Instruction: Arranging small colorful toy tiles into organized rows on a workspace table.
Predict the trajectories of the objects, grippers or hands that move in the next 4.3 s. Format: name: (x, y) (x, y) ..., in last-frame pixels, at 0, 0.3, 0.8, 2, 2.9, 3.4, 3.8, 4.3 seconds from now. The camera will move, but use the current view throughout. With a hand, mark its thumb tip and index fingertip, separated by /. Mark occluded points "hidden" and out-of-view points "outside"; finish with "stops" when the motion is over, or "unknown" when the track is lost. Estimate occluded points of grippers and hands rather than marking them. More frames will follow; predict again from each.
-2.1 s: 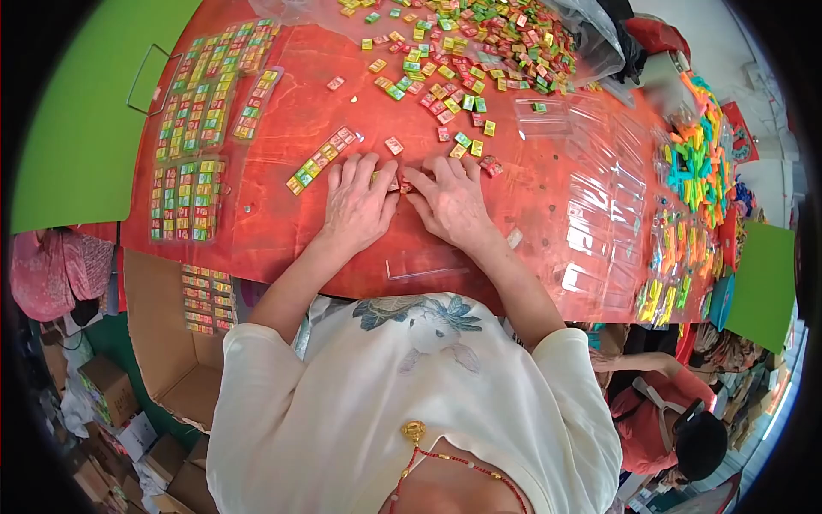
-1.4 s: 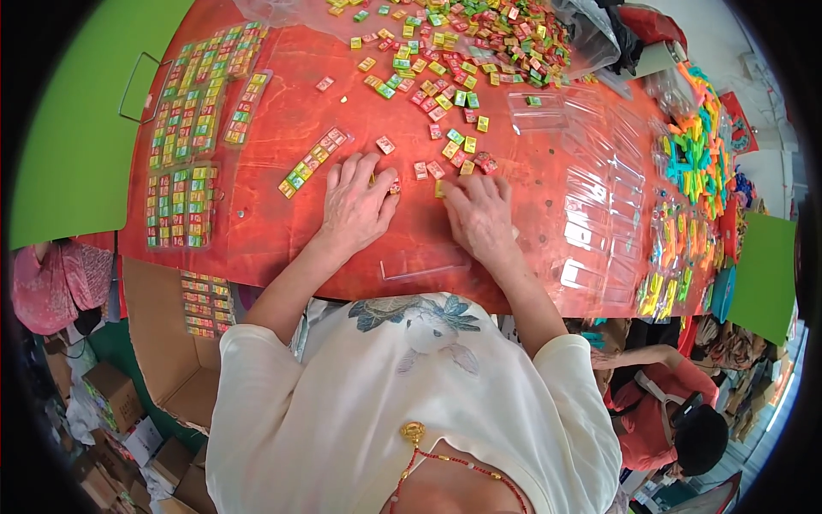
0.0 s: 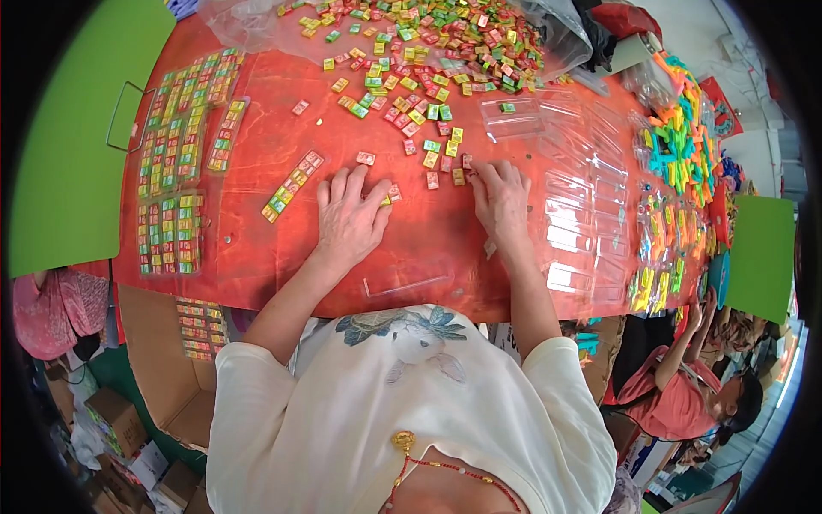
clear plastic tray: (406, 278) (406, 278) (406, 278) (406, 278) (404, 259) (403, 249) (391, 242) (387, 238)
yellow toy tile: hidden hidden (348, 200) hidden hidden (377, 243) (372, 240) (371, 238)
red toy tile: hidden hidden hidden hidden hidden (381, 299) (381, 299) (389, 251)
yellow toy tile: hidden hidden hidden (379, 199) (420, 267) (410, 244) (406, 237) hidden
left hand: (386, 208)/(386, 184) (384, 208)/(385, 182) (339, 226)/(332, 185) (351, 216)/(350, 191) (392, 283)/(392, 267) (391, 257)/(393, 230) (352, 263)/(352, 242) (374, 249)/(369, 222)
right hand: (470, 178)/(469, 161) (461, 141)/(459, 129) (444, 166)/(440, 150) (384, 216)/(381, 186) (424, 275)/(419, 258) (421, 256)/(419, 234) (400, 282)/(389, 262) (389, 264)/(387, 244)

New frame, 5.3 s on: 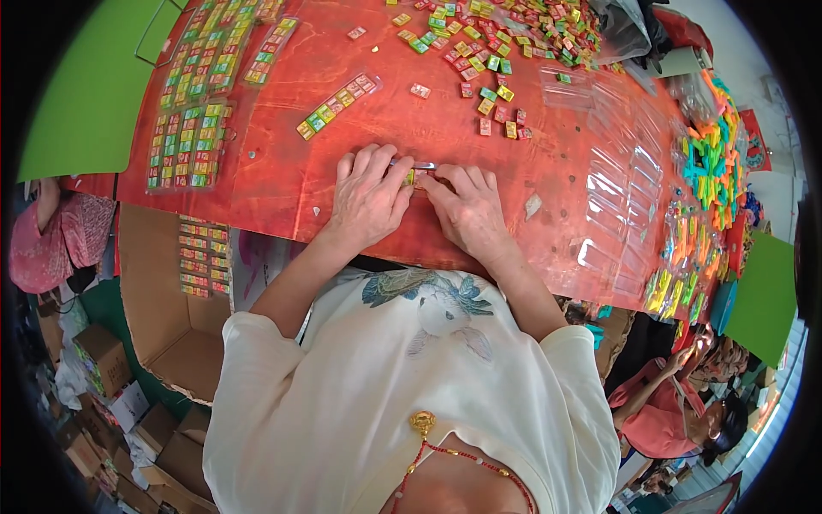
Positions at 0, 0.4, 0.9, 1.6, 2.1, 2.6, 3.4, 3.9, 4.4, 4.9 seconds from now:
clear plastic tray: (420, 173) (455, 183) (347, 104) (277, 32) (269, 38) (263, 53) stops
clear tray filled with colorful tiles: (338, 105) (338, 105) (338, 97) (268, 30) (258, 38) (254, 51) stops
yellow toy tile: hidden hidden hidden hidden hidden hidden (394, 103) (399, 113) (391, 128) (387, 130)
green toy tile: hidden hidden hidden hidden hidden hidden (412, 99) (412, 99) (412, 99) (396, 91)
green toy tile: hidden hidden hidden hidden hidden (504, 70) (467, 78) stops
left hand: (408, 191)/(409, 160) (435, 194)/(450, 165) (362, 124)/(359, 83) (289, 47)/(283, 20) (282, 49)/(290, 16) (352, 45)/(355, 8) (382, 99)/(404, 72) (382, 122)/(394, 99) (385, 136)/(391, 111) (393, 96)/(388, 84)
right hand: (436, 197)/(426, 180) (482, 187)/(479, 167) (484, 188)/(482, 172) (481, 187)/(479, 172) (477, 190)/(476, 172) (490, 127)/(504, 99) (447, 123)/(444, 103) (432, 138)/(426, 116) (432, 151)/(425, 129) (464, 143)/(463, 124)

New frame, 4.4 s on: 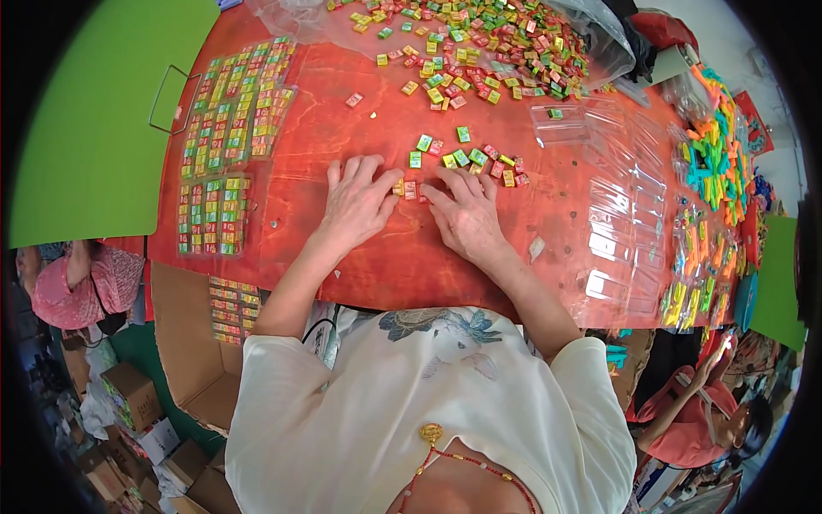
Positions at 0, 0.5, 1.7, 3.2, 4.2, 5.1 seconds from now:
green toy tile: (415, 159) (399, 152) (380, 191) stops
green toy tile: (424, 143) (424, 143) (362, 168) (379, 229) (414, 240) (414, 240)
yellow toy tile: (450, 162) (450, 162) (443, 180) (364, 191) stops
red toy tile: hidden (449, 181) (432, 178) stops
left hand: (393, 197)/(397, 173) (396, 157)/(391, 146) (354, 178)/(353, 160) (375, 241)/(372, 220) (426, 193)/(425, 165) (419, 191)/(414, 166)
right hand: (437, 208)/(428, 188) (467, 196)/(464, 179) (448, 191)/(449, 175) (479, 213)/(480, 191) (440, 157)/(439, 136) (549, 148)/(545, 134)

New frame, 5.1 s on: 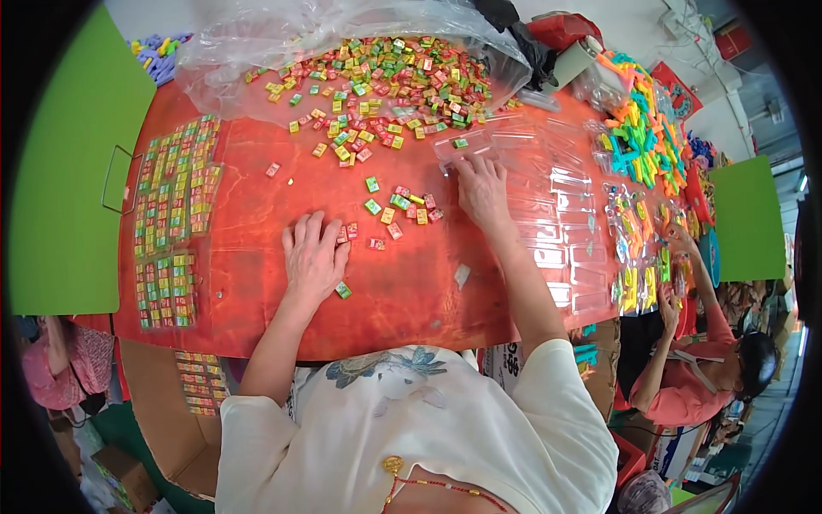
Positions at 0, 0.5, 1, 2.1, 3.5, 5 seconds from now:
clear plastic tray: (465, 153) (457, 152) (461, 204) (361, 311) stops
clear plastic tray: hidden hidden (457, 212) (457, 229) stops
green toy tile: (343, 290) (343, 290) (343, 290) (349, 290) hidden (277, 265)
red toy tile: (343, 234) (343, 234) (343, 234) (343, 234) (324, 237) (333, 230)
red toy tile: (352, 230) (352, 230) (352, 230) (352, 230) (333, 232) (338, 232)
green toy tile: (460, 143) hidden hidden (360, 306) hidden hidden
left hand: (344, 245)/(336, 222) (344, 245)/(336, 223) (347, 234)/(343, 215) (336, 293)/(342, 280) (330, 249)/(322, 218) (282, 268)/(273, 230)
right hand: (463, 178)/(456, 165) (453, 166)/(447, 162) (456, 211)/(446, 204) (375, 307)/(379, 296) (350, 239)/(340, 213) (357, 247)/(345, 216)

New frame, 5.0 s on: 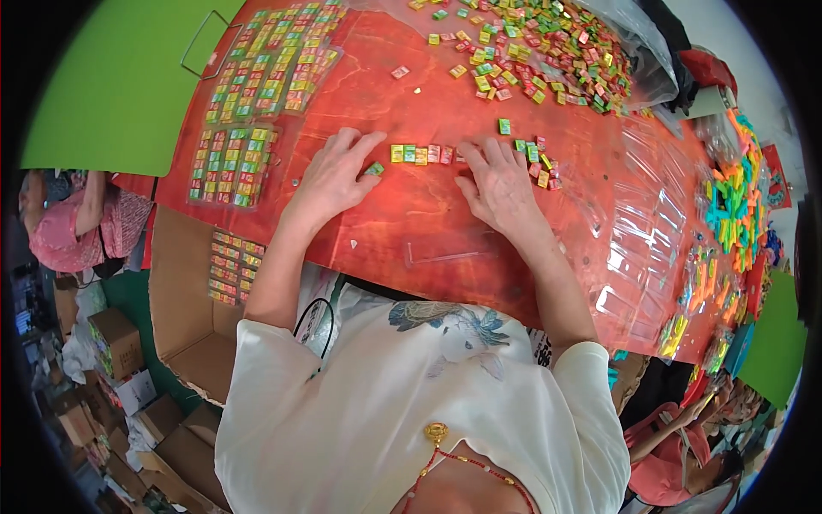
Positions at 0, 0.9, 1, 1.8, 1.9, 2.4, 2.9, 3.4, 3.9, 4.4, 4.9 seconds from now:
clear plastic tray: (447, 249) (447, 249) (447, 249) (453, 250) (449, 250) (451, 197) (441, 185) (444, 184) (445, 183) (458, 181) (461, 183)
red toy tile: (434, 154) (433, 153) (435, 156) (452, 249) (452, 249) (456, 193) (453, 180) hidden hidden hidden hidden
yellow toy tile: (421, 155) (421, 156) (423, 158) hidden hidden hidden (441, 184) hidden hidden hidden hidden
green toy tile: (410, 153) hidden hidden (441, 252) (441, 251) (435, 218) (430, 186) (435, 183) (440, 181) (444, 179) (450, 180)
green toy tile: (374, 170) hidden hidden hidden (415, 245) (410, 215) (406, 187) (408, 188) (407, 187) (408, 186) (415, 188)
yellow toy tile: (397, 153) hidden hidden (428, 251) (429, 251) (423, 219) (418, 188) (419, 184) (418, 186) (429, 183) (431, 185)
red toy tile: (446, 155) hidden hidden (463, 246) (464, 246) (466, 192) (464, 177) hidden hidden hidden hidden
red toy tile: (460, 158) hidden hidden (475, 243) (476, 243) (476, 208) (475, 174) (477, 178) (477, 178) (490, 178) (494, 180)
left hand: (376, 175)/(380, 132) (406, 167)/(412, 140) (408, 167)/(414, 142) (423, 257)/(433, 221) (419, 252)/(422, 206) (441, 226)/(442, 171) (401, 204)/(395, 159) (408, 201)/(402, 164) (406, 202)/(398, 160) (410, 203)/(400, 162) (422, 209)/(412, 158)
right hand: (464, 181)/(464, 146) (444, 172)/(446, 145) (441, 172)/(444, 149) (488, 259)/(486, 229) (488, 261)/(485, 233) (475, 212)/(472, 188) (460, 212)/(454, 184) (436, 213)/(426, 187) (435, 219)/(429, 190) (440, 211)/(437, 184) (448, 209)/(447, 184)

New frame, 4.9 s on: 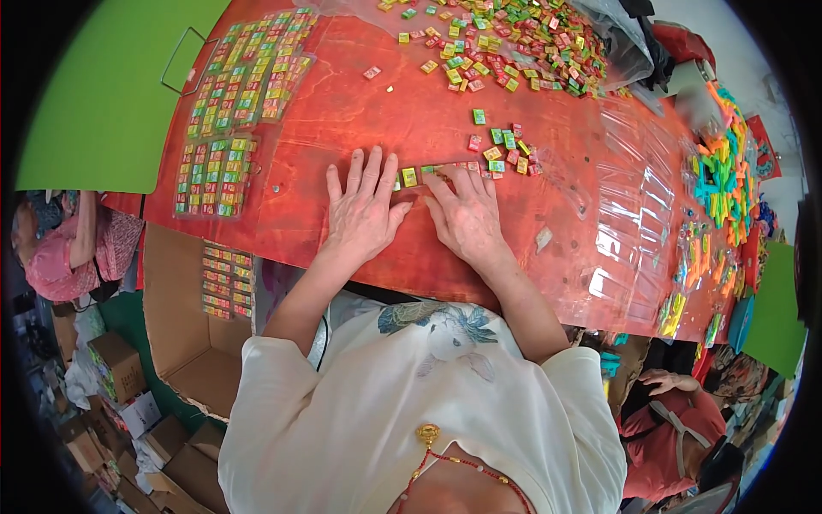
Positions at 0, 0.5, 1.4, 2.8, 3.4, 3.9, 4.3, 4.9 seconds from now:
clear plastic tray: (439, 173) (434, 167) (315, 127) (269, 171) stops
green toy tile: hidden hidden hidden (477, 167) (440, 162) (439, 167) (445, 167) (448, 172)
yellow toy tile: (492, 153) (492, 153) hidden (461, 155) (462, 157) (462, 162) (462, 165) (462, 171)
left hand: (404, 204)/(390, 154) (413, 197)/(404, 143) (322, 142)/(311, 114) (441, 143)/(472, 121) (421, 166)/(429, 148) (418, 176)/(423, 155) (425, 185)/(422, 170) (444, 187)/(439, 159)
right hand: (429, 201)/(426, 176) (436, 191)/(432, 172) (461, 184)/(457, 167) (496, 171)/(497, 152) (465, 184)/(478, 162) (447, 178)/(450, 157) (455, 172)/(467, 157) (476, 182)/(484, 167)

